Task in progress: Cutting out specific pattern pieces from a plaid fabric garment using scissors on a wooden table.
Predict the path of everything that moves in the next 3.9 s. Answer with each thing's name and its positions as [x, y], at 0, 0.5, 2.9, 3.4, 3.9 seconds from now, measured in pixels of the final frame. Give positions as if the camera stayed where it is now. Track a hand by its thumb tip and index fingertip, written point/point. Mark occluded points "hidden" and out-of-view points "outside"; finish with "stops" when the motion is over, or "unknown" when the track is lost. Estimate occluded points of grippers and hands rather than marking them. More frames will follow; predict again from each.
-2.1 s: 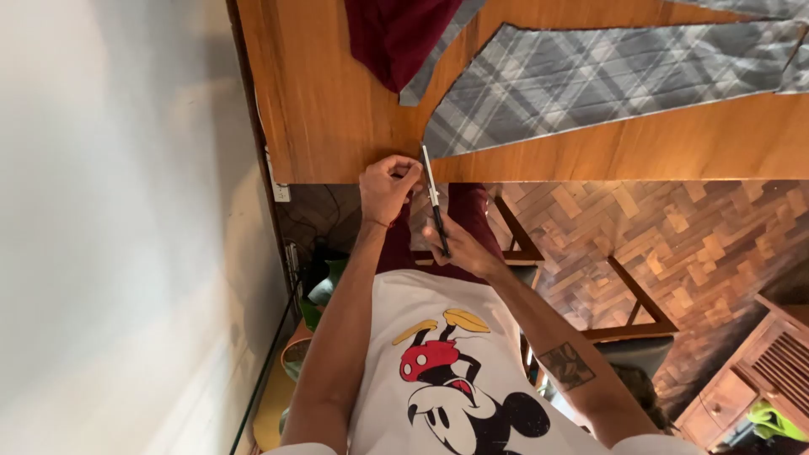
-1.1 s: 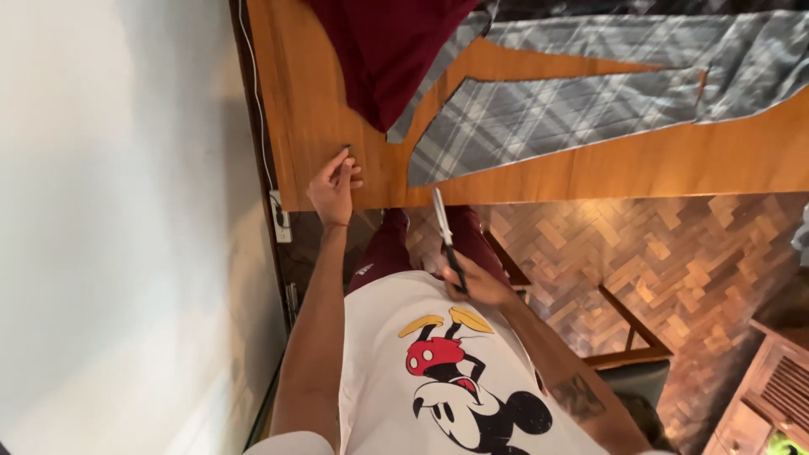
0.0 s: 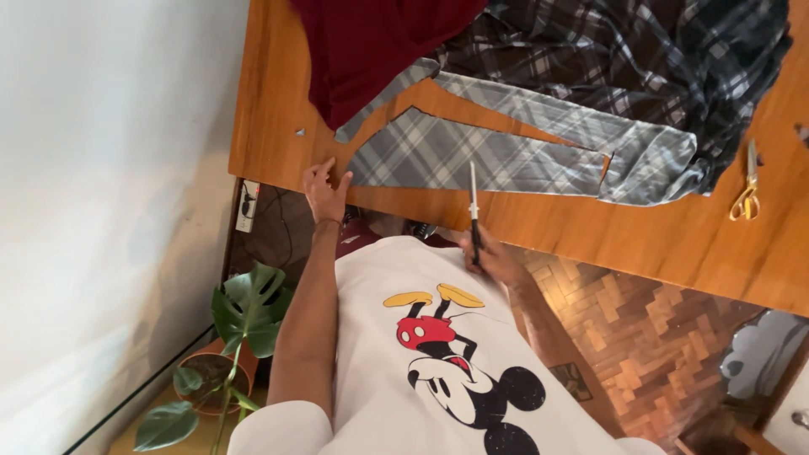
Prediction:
black-handled scissors: [474, 215] [568, 233] hidden [607, 169] [607, 169]
maroon sweatshirt: [373, 51] [373, 51] outside outside [353, 40]
long grey plaid pattern piece: [468, 158] [469, 167] [426, 124] stops
left hand: [350, 175]/[334, 160] [348, 176]/[334, 165] [344, 79]/[339, 69] [314, 78]/[317, 67] [307, 149]/[313, 141]
right hand: [468, 242]/[465, 243] [548, 245]/[546, 237] unknown

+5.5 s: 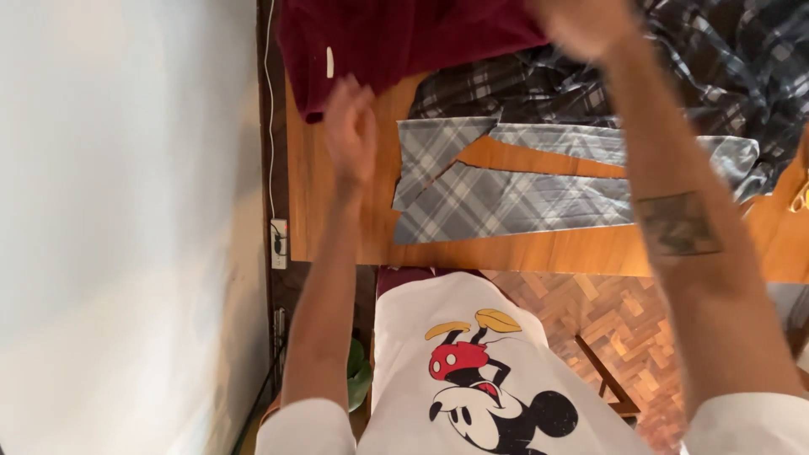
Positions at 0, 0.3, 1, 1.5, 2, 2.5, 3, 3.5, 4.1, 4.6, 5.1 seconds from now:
black-handled scissors: [729, 222] [729, 222] [729, 222] [722, 250] [742, 237] [582, 193] [455, 152] [443, 145] [438, 145] [452, 120] [547, 154]
maroon sweatshirt: [404, 38] outside stops
dark plaid garment: [607, 95] [640, 74] [678, 84] [707, 68] [711, 33] outside outside outside outside outside outside
crumpled plaid fabric offcut: hidden hidden hidden hidden hidden hidden [422, 144] [415, 142] [409, 141] [388, 161] [374, 182]
left hand: [369, 112]/[365, 90] [418, 167]/[414, 144] [366, 159]/[365, 153] [369, 156]/[362, 146] [390, 135]/[367, 127] [415, 140]/[402, 136] [434, 145]/[412, 141] [434, 146]/[405, 135] [426, 148]/[399, 134] [397, 168]/[373, 154] [378, 195]/[377, 180]
right hand: [524, 32]/[517, 15] [512, 120]/[506, 110] [592, 256]/[590, 253] [684, 269]/[704, 268] [706, 245]/[742, 247] [590, 206]/[590, 209] [477, 158]/[483, 170] [470, 158]/[477, 166] [468, 149]/[477, 163] [486, 129]/[473, 149] [563, 167]/[543, 184]

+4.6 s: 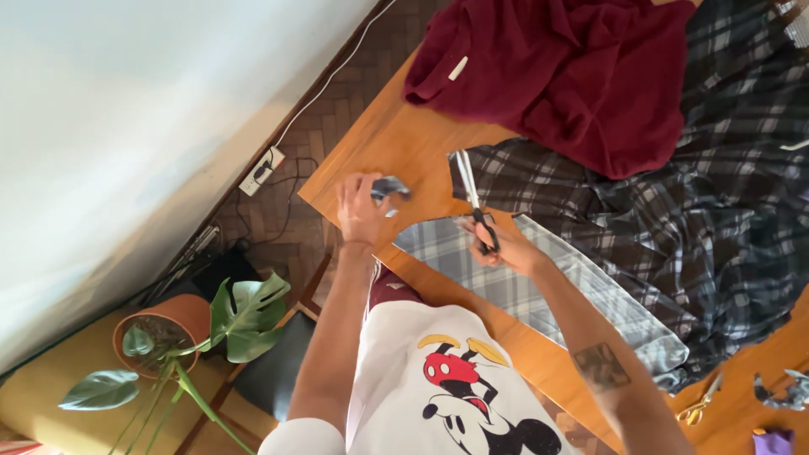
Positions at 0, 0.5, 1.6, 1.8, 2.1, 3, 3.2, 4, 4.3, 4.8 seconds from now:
black-handled scissors: [475, 206] [509, 278] outside outside outside outside stops
crumpled plaid fabric offcut: [389, 190] [364, 196] [724, 425] [788, 451] [794, 435] [717, 387] [703, 370] outside stops
left hand: [390, 200]/[381, 175] [358, 208]/[367, 196] [717, 418]/[727, 414] [785, 442]/[806, 444] [742, 431]/[759, 432] [514, 354]/[513, 341] [483, 338]/[482, 326] [479, 341]/[478, 329] [474, 328]/[472, 319] [458, 275]/[453, 262]
right hand: [479, 225]/[458, 231] [509, 293]/[485, 294] outside outside [612, 454]/outside [675, 388]/[707, 389] [681, 377]/[688, 379] [737, 380]/[751, 379] [752, 404]/[762, 407] [561, 370]/[567, 354]

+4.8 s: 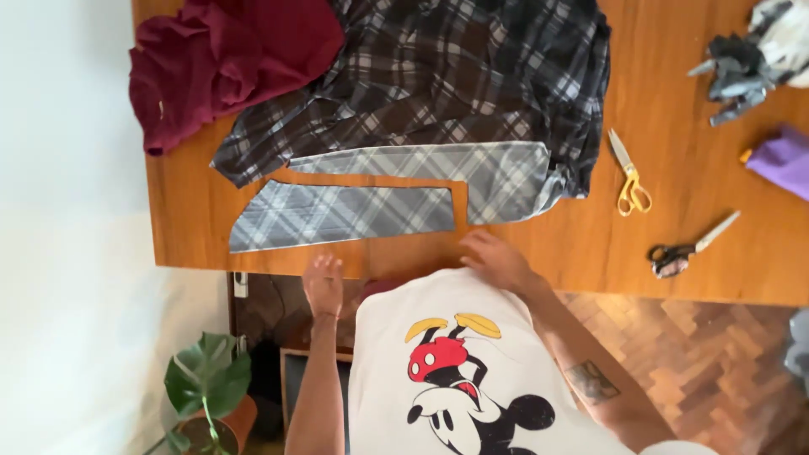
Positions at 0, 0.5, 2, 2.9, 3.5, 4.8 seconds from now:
dark plaid garment: [455, 88] [455, 88] [455, 88] [481, 75] [477, 82] [460, 100]
left hand: [339, 260]/[331, 254] [297, 245]/[276, 222] [496, 203]/[497, 171] [479, 164]/[478, 155] [491, 142]/[488, 139] [466, 203]/[466, 197]
right hand: [468, 258]/[465, 242] [445, 267]/[456, 238] [541, 197]/[540, 176] [501, 203]/[510, 194] [492, 212]/[497, 212] [524, 245]/[526, 236]

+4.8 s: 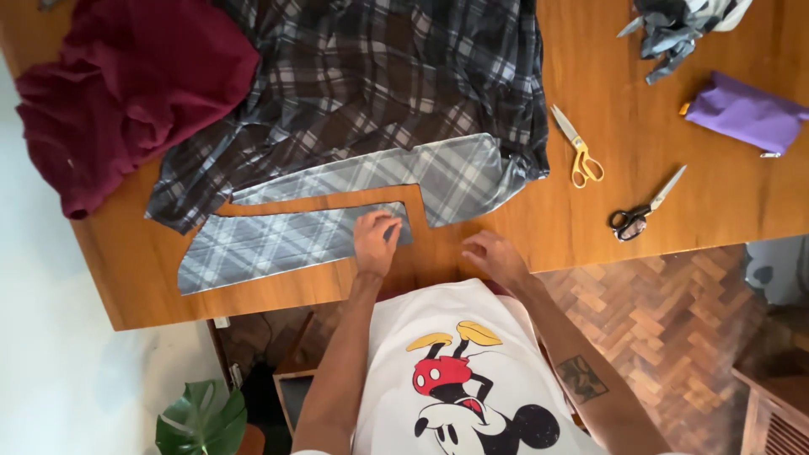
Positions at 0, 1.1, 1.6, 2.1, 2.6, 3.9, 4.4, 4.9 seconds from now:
black-handled scissors: [646, 210] [646, 210] [630, 218] [630, 228] stops
dark plaid garment: [379, 95] [379, 95] [379, 95] [379, 95] [373, 128] [369, 140] [367, 145] [362, 148]
left hand: [400, 225]/[398, 220] [405, 286]/[401, 275] [447, 276]/[433, 244] [456, 249]/[453, 227] [441, 228]/[437, 188] [441, 228]/[430, 186] [348, 198]/[338, 183] [337, 206]/[321, 190]
right hand: [466, 255]/[467, 244] [615, 247]/[619, 249] [601, 238]/[620, 240] [568, 232]/[577, 227] [525, 183]/[534, 171] [564, 170]/[559, 152] [531, 166]/[535, 165] [518, 139]/[524, 135]

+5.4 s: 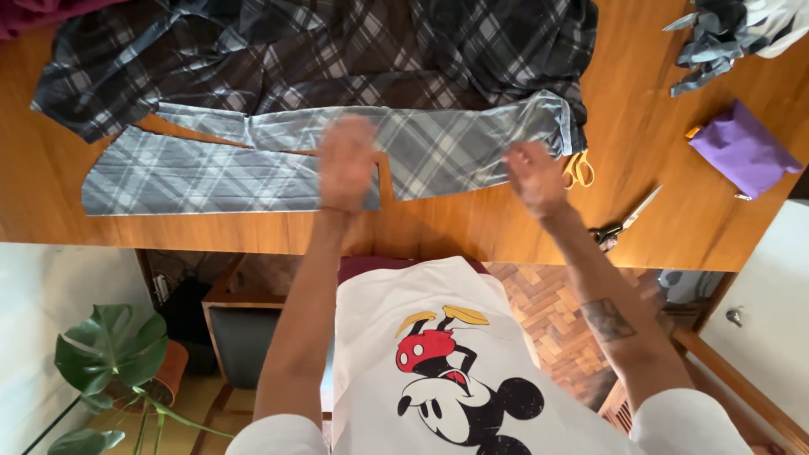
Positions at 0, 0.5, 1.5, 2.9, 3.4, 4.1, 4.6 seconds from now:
gold-handled scissors: [576, 166] [576, 166] [576, 166] [605, 183] [602, 161] stops
left hand: [374, 153]/[372, 128] [428, 198]/[426, 145] [440, 196]/[441, 147] [415, 258]/[416, 236] [369, 260]/[366, 253] [227, 215]/[229, 212] outside
right hand: [510, 159]/[510, 153] [495, 187]/[496, 156] [481, 194]/[484, 139] [583, 198]/[598, 192] [540, 193]/[535, 186] [478, 181]/[478, 175] [367, 183]/[369, 178]

